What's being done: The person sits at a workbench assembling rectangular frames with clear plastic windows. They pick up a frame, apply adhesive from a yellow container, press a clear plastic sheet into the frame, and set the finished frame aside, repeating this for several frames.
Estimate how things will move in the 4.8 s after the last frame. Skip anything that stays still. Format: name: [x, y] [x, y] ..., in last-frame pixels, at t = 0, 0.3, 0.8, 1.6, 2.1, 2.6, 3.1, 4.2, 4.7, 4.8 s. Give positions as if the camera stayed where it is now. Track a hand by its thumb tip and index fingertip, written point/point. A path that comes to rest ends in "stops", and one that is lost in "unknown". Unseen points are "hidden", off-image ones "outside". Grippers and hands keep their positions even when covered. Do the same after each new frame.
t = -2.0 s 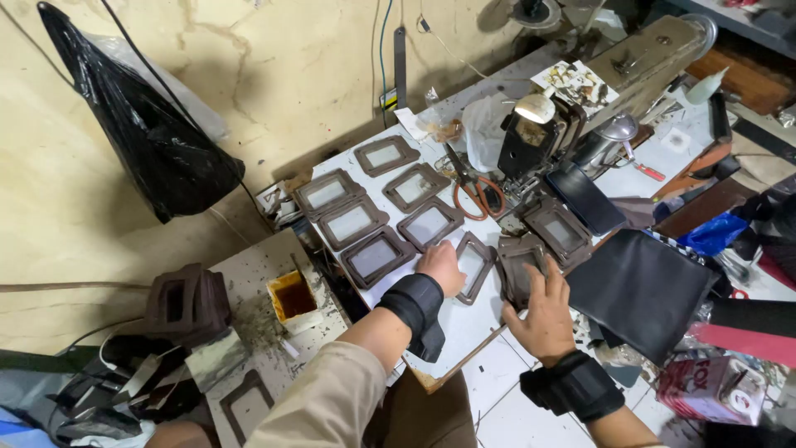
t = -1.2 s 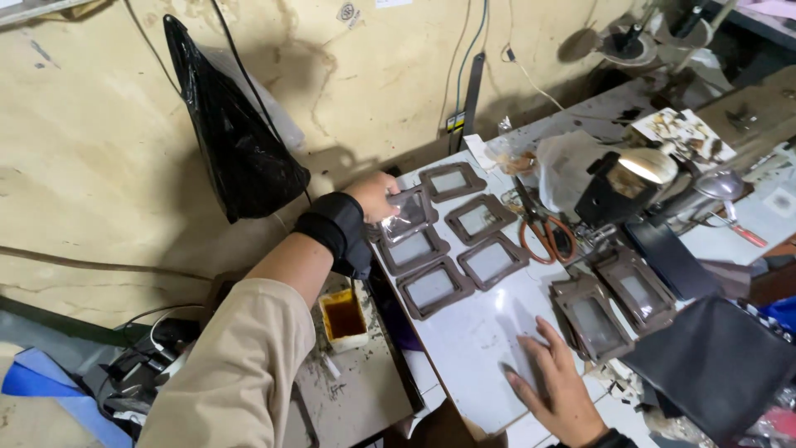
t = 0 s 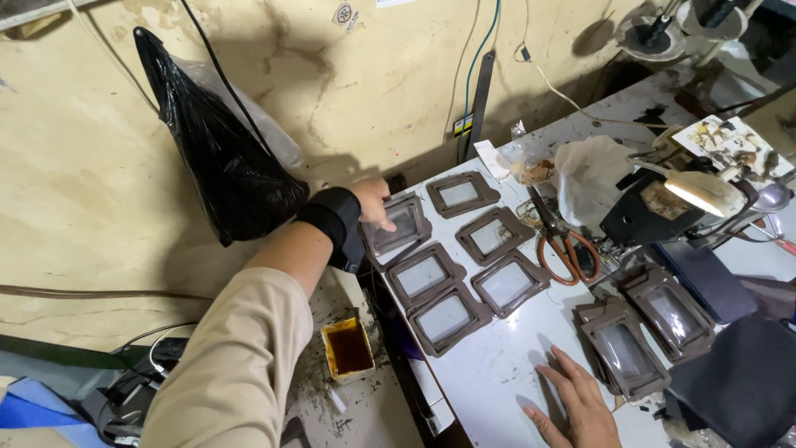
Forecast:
brown frame with clear window: [397, 225] [405, 234] [399, 234] [430, 264] [459, 271] [474, 322] [511, 342] [534, 296] [538, 327] [554, 347]
brown frame with clear window: [398, 231] [405, 239] [399, 237] [430, 268] hidden hidden hidden hidden hidden hidden
brown frame with clear window: [422, 275] [422, 275] [422, 275] [422, 275] [449, 276] hidden hidden hidden hidden hidden
brown frame with clear window: [446, 319] [446, 319] [446, 319] [446, 319] [446, 319] [446, 319] [471, 333] hidden hidden hidden
left hand: [394, 230]/[386, 193] [406, 238]/[395, 233] [394, 239]/[378, 205] [429, 266]/[414, 225] [447, 268]/[444, 259] [456, 311]/[440, 259] [472, 319]/[463, 301] [520, 285]/[494, 241] [515, 306]/[498, 258] [518, 321]/[503, 283]
right hand: [526, 405]/[537, 365] [526, 406]/[536, 367] [524, 406]/[535, 366] [527, 407]/[535, 366] [528, 407]/[536, 366] [526, 407]/[536, 366] [528, 412]/[538, 370] [517, 410]/[526, 367] [527, 388]/[557, 336] [539, 381]/[574, 329]

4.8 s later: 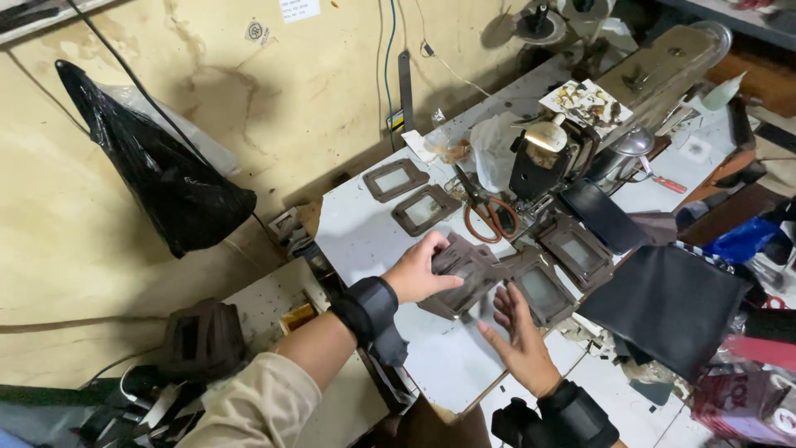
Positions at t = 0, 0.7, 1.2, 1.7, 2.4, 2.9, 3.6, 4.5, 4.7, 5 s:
brown frame with clear window: [458, 276] [457, 328] [481, 325] [548, 275] [554, 283] stops
brown frame with clear window: [424, 209] [424, 209] [424, 209] [424, 209] [424, 209] [436, 210] [445, 216] [422, 200] [425, 211] [462, 259]
brown frame with clear window: [394, 179] [394, 179] [394, 179] [394, 179] [394, 179] [394, 179] [394, 179] [419, 193] [423, 210] [462, 262]
left hand: [460, 281]/[445, 251] [463, 346]/[436, 279] [490, 315]/[471, 304] [526, 258]/[513, 260] [508, 253]/[485, 250] [434, 226]/[418, 221] [443, 250]/[423, 227] [417, 201]/[391, 163] [428, 211]/[412, 200] [448, 260]/[444, 255]
right hand: [483, 327]/[510, 280] [467, 340]/[490, 285] [494, 317]/[512, 270] [562, 269]/[560, 272] [563, 274]/[580, 254] [475, 347]/[476, 343] [483, 352]/[481, 341] [475, 351]/[477, 338] [478, 345]/[480, 336] [485, 331]/[489, 307]

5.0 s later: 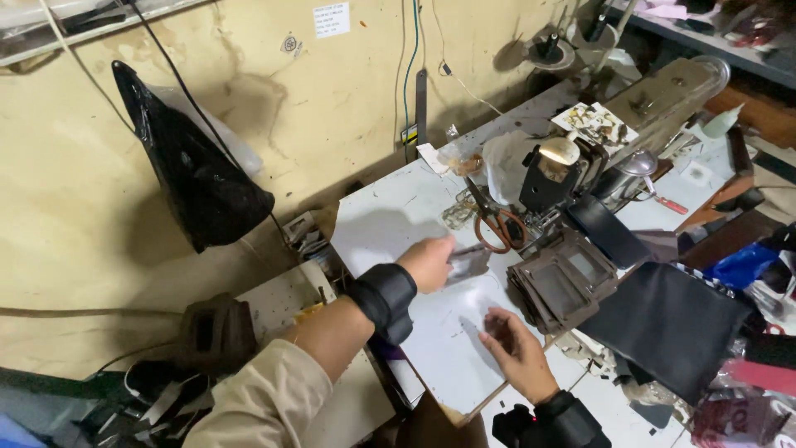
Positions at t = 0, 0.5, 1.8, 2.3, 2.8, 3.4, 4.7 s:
brown frame with clear window: [465, 263] [480, 308] [550, 275] [492, 257] stops
brown frame with clear window: [465, 265] [480, 315] hidden hidden hidden hidden hidden
left hand: [450, 266]/[446, 261] [460, 311]/[467, 302] [481, 273]/[482, 275] [278, 350]/[277, 353] [247, 402]/[248, 407] [274, 422]/[272, 414] [284, 415]/[272, 400]
right hand: [483, 336]/[487, 313] [479, 344]/[500, 298] [572, 274]/[576, 259] [385, 351]/[377, 346] [344, 376]/[338, 362] [348, 375]/[341, 359] [328, 413]/[317, 387]

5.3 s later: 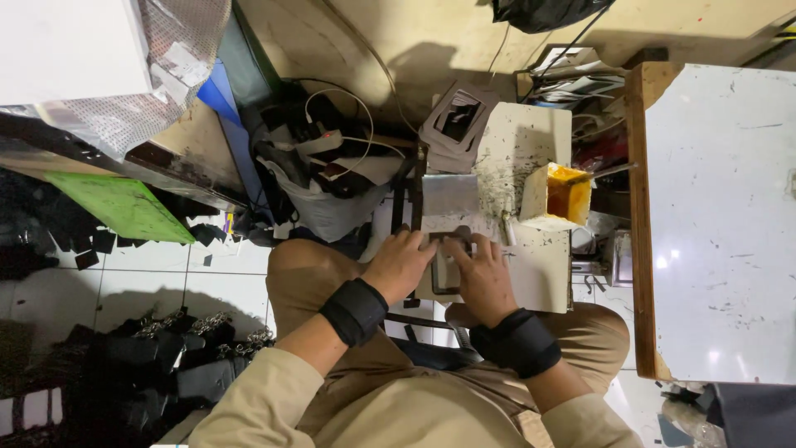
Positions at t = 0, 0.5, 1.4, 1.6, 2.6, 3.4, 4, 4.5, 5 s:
brown frame with clear window: [450, 261] [445, 268] [444, 260] [445, 259] [583, 306] [671, 327] [684, 336] [697, 333] [697, 333]
left hand: [426, 257]/[433, 247] [430, 249]/[421, 258] [431, 284]/[428, 247] [429, 284]/[427, 241] [532, 288]/[539, 248] [494, 262]/[501, 242] [466, 205]/[441, 215] [434, 151]/[438, 136] [432, 152]/[432, 145]
right hand: [464, 265]/[448, 245] [469, 259]/[465, 250] [434, 294]/[458, 225] [458, 291]/[485, 230] [628, 324]/[648, 304] [718, 352]/[746, 350] [694, 322]/[710, 309] [507, 257]/[510, 240] [493, 259]/[497, 242]

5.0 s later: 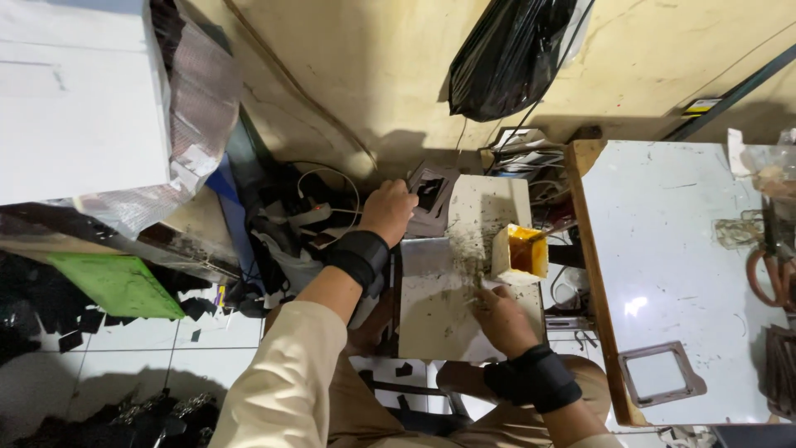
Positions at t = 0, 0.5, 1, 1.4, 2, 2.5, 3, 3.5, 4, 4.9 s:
brown frame without window: [430, 194] [447, 266] [434, 314] [438, 315] [437, 316] [436, 314] [440, 316] [441, 314] [443, 314] [442, 307]
small white glue applicator: [483, 294] [504, 286] [531, 276] [530, 252] [523, 250] [521, 268] [438, 291] [433, 290] [434, 292] [434, 321]
left hand: [410, 214]/[409, 208] [443, 297]/[436, 297] [422, 313]/[418, 301] [423, 316]/[418, 290] [416, 300]/[413, 294] [418, 289]/[418, 290] [424, 286]/[423, 294] [424, 279]/[427, 285] [420, 278]/[424, 288] [433, 288]/[423, 286]
right hand: [473, 310]/[475, 294] [495, 291]/[502, 286] [523, 275]/[525, 266] [533, 251]/[534, 242] [527, 253]/[528, 243] [528, 260]/[524, 250] [443, 292]/[440, 283] [439, 290]/[437, 281] [440, 291]/[438, 283] [440, 321]/[436, 316]

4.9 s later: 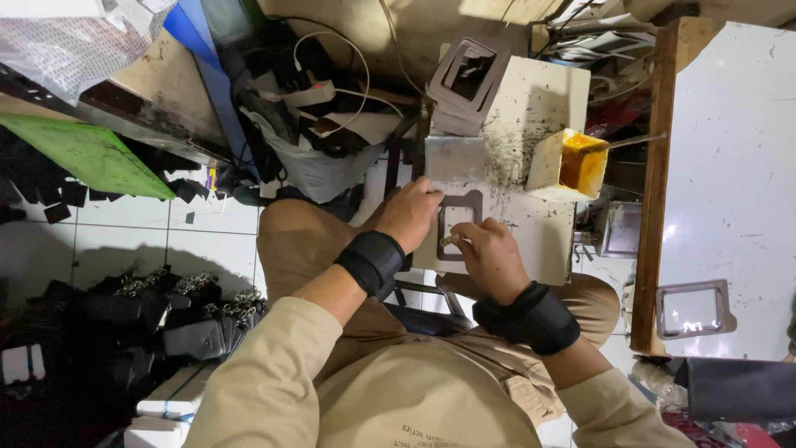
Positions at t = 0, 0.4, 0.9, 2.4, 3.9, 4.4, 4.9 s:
small white glue applicator: [449, 240] [442, 255] [573, 180] [441, 205] [430, 240] [582, 177] [579, 164]
left hand: [451, 205]/[440, 200] [440, 210]/[437, 202] [464, 207]/[474, 202] [426, 218]/[427, 196] [428, 229]/[424, 208] [433, 230]/[437, 204] [471, 196]/[481, 190]
right hand: [456, 241]/[453, 236] [433, 275]/[446, 259] [584, 179]/[590, 168] [447, 203]/[448, 196] [434, 241]/[427, 243] [591, 187]/[596, 175] [582, 166]/[586, 157]

